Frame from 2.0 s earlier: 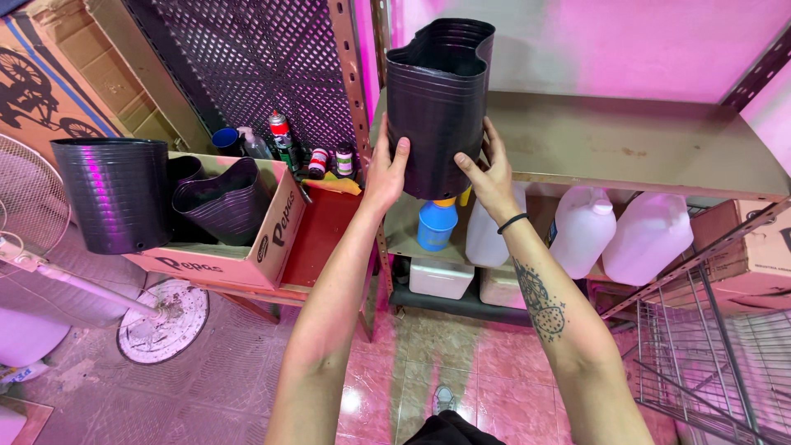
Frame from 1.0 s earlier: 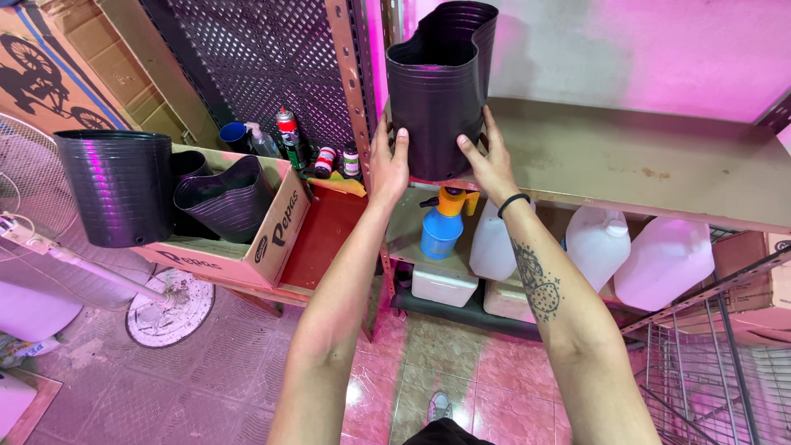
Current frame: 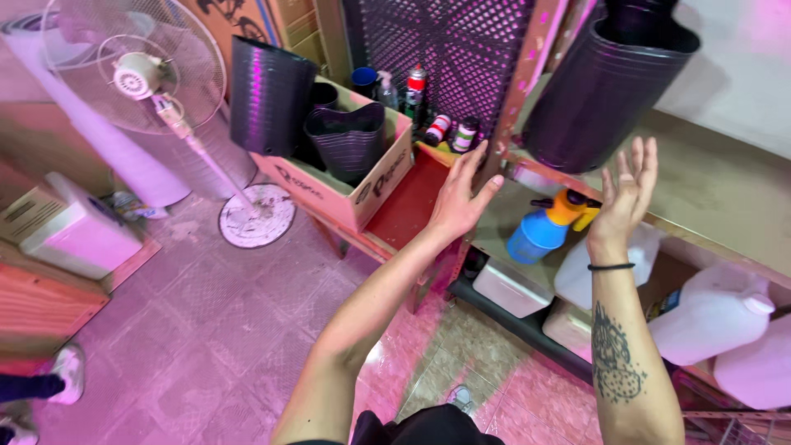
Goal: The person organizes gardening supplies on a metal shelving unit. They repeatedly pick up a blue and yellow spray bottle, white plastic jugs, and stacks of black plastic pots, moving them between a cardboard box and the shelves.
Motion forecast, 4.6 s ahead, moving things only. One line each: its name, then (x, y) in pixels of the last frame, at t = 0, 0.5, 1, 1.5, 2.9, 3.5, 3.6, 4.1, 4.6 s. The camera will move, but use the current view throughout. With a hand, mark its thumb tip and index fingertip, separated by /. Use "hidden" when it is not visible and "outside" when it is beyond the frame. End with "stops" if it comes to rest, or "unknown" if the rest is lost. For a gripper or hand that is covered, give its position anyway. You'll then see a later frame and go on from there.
black plastic pot: (267, 96) (267, 96) (267, 96) (285, 104) (445, 190) (760, 238) (777, 222) (774, 162) (738, 141)
left hand: (498, 178)/(484, 142) (270, 198)/(263, 181) (217, 147)/(214, 139) (234, 101)/(233, 98) (394, 257)/(373, 201) (655, 269)/(641, 204) (670, 257)/(658, 195) (680, 194)/(662, 147) (677, 175)/(653, 133)
right hand: (626, 172)/(652, 141) (369, 214)/(374, 192) (314, 163)/(320, 154) (303, 145)/(321, 148) (484, 265)/(518, 224) (777, 314)/outside outside outside (760, 194)/(782, 175)

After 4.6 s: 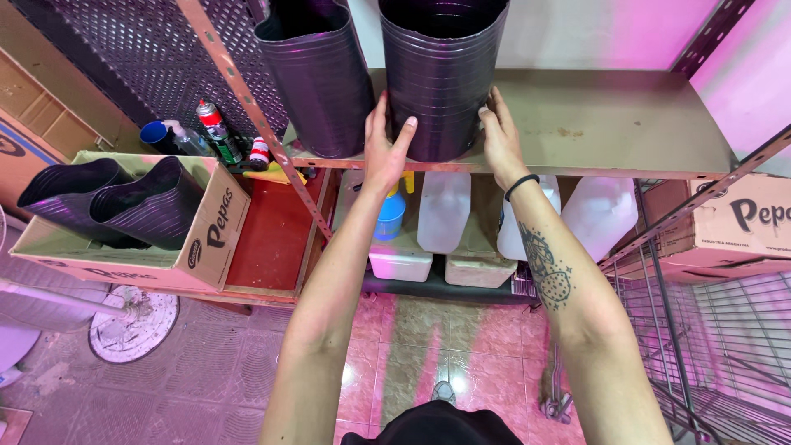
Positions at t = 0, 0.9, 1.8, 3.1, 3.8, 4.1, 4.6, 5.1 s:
black plastic pot: (148, 204) (148, 204) (148, 204) (75, 169) (221, 225) (396, 208) (579, 150) (553, 104)
left hand: (415, 120)/(385, 91) (200, 326)/(185, 300) (148, 245)/(99, 236) (27, 226)/outside (161, 303)/(114, 242) (325, 294)/(283, 213) (534, 210)/(502, 138) (526, 146)/(496, 95)
right hand: (482, 108)/(493, 86) (309, 264)/(311, 237) (197, 219)/(209, 177) (133, 177)/(151, 126) (274, 283)/(307, 202) (456, 270)/(492, 204) (639, 194)/(662, 156) (602, 132)/(627, 104)

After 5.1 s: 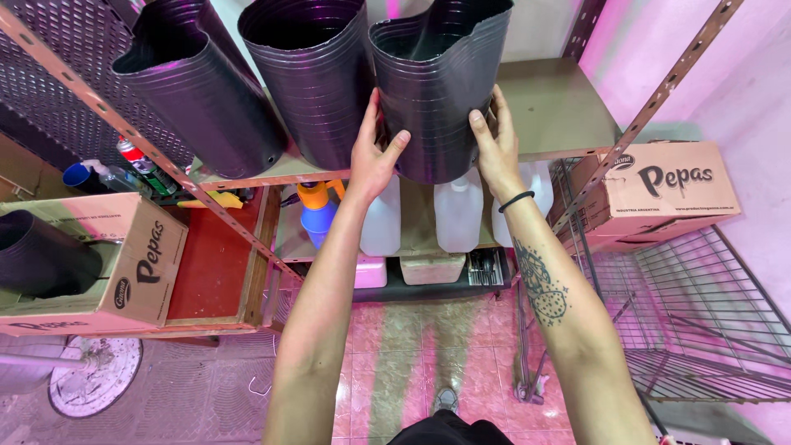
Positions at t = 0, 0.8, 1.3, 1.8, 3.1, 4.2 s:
black plastic pot: (435, 89) (419, 64) (428, 61) stops
black plastic pot: (43, 255) (43, 255) (43, 255) (43, 255) (53, 248) outside
left hand: (410, 130)/(375, 86) (390, 98)/(364, 71) (322, 239)/(316, 210) (109, 369)/(101, 346) (26, 294)/outside outside
right hand: (469, 107)/(493, 80) (456, 94)/(479, 71) (376, 221)/(381, 187) (194, 313)/(194, 276) (54, 260)/(73, 223) outside

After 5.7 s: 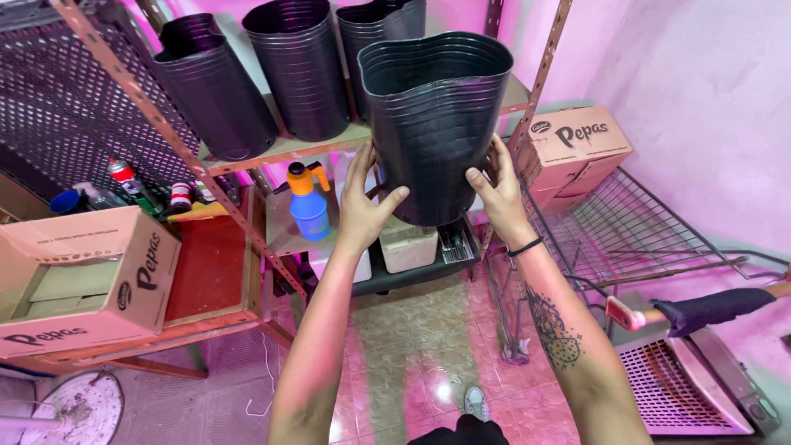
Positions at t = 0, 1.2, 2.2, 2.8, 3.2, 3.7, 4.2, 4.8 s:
black plastic pot: (433, 127) (465, 61) (462, 88) stops
left hand: (408, 188)/(369, 140) (443, 95)/(418, 62) (414, 182)/(394, 156) (353, 402)/(336, 369) outside outside outside (245, 347)/(228, 322)
right hand: (470, 170)/(493, 130) (489, 73)/(504, 55) (523, 144)/(520, 124) (530, 343)/(520, 321) (526, 408)/(514, 379) (505, 427)/(491, 395) (458, 396)/(446, 368) (362, 272)/(355, 253)

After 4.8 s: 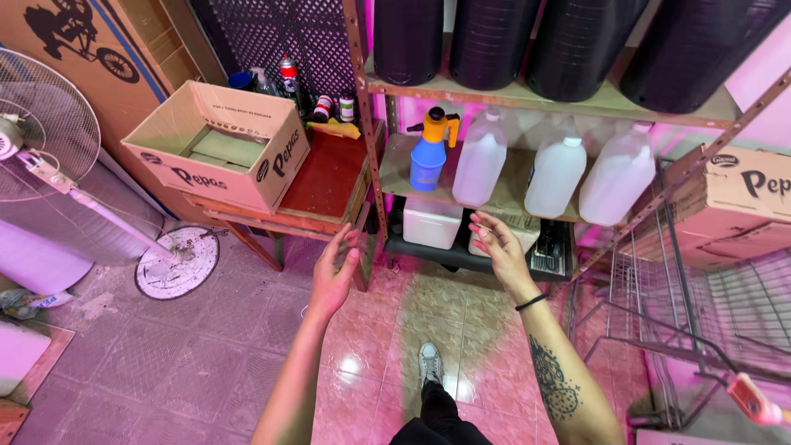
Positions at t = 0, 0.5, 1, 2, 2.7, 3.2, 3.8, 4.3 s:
black plastic pot: (408, 40) (408, 40) (400, 31) (370, 105) (225, 115) (195, 98) (199, 126) (193, 136)
left hand: (356, 250)/(349, 223) (382, 73)/(364, 51) (373, 39)/(355, 40) (332, 156)/(322, 133) (180, 134)/(190, 138) (158, 107)/(168, 112) (166, 136)/(173, 133) (134, 138)/(134, 136)
right hand: (480, 230)/(479, 211) (433, 86)/(449, 59) (423, 49)/(443, 41) (420, 138)/(418, 120) (277, 129)/(284, 116) (223, 105)/(235, 104) (214, 129)/(233, 130) (217, 141)/(232, 138)

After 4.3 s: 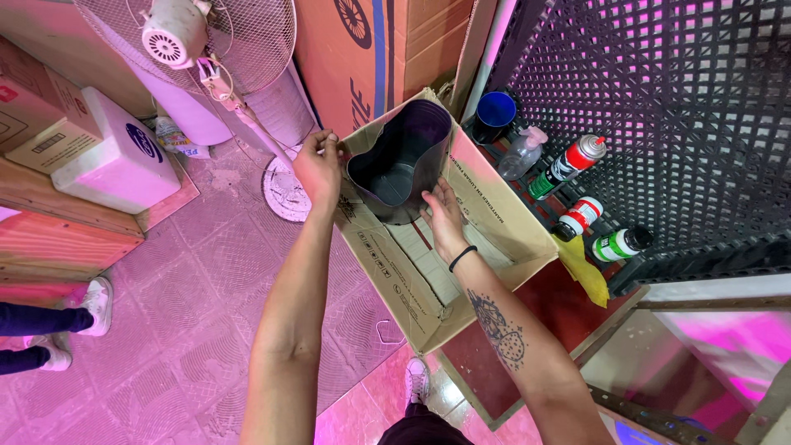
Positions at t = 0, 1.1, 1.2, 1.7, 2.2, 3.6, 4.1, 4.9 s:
black plastic pot: (399, 161) (422, 159) stops
black plastic pot: outside outside outside outside outside outside outside (518, 273)
left hand: (331, 137)/(332, 131) outside outside outside outside outside outside (433, 277)/(454, 236)
right hand: (423, 192)/(442, 179) outside outside outside outside outside outside (564, 386)/(581, 344)

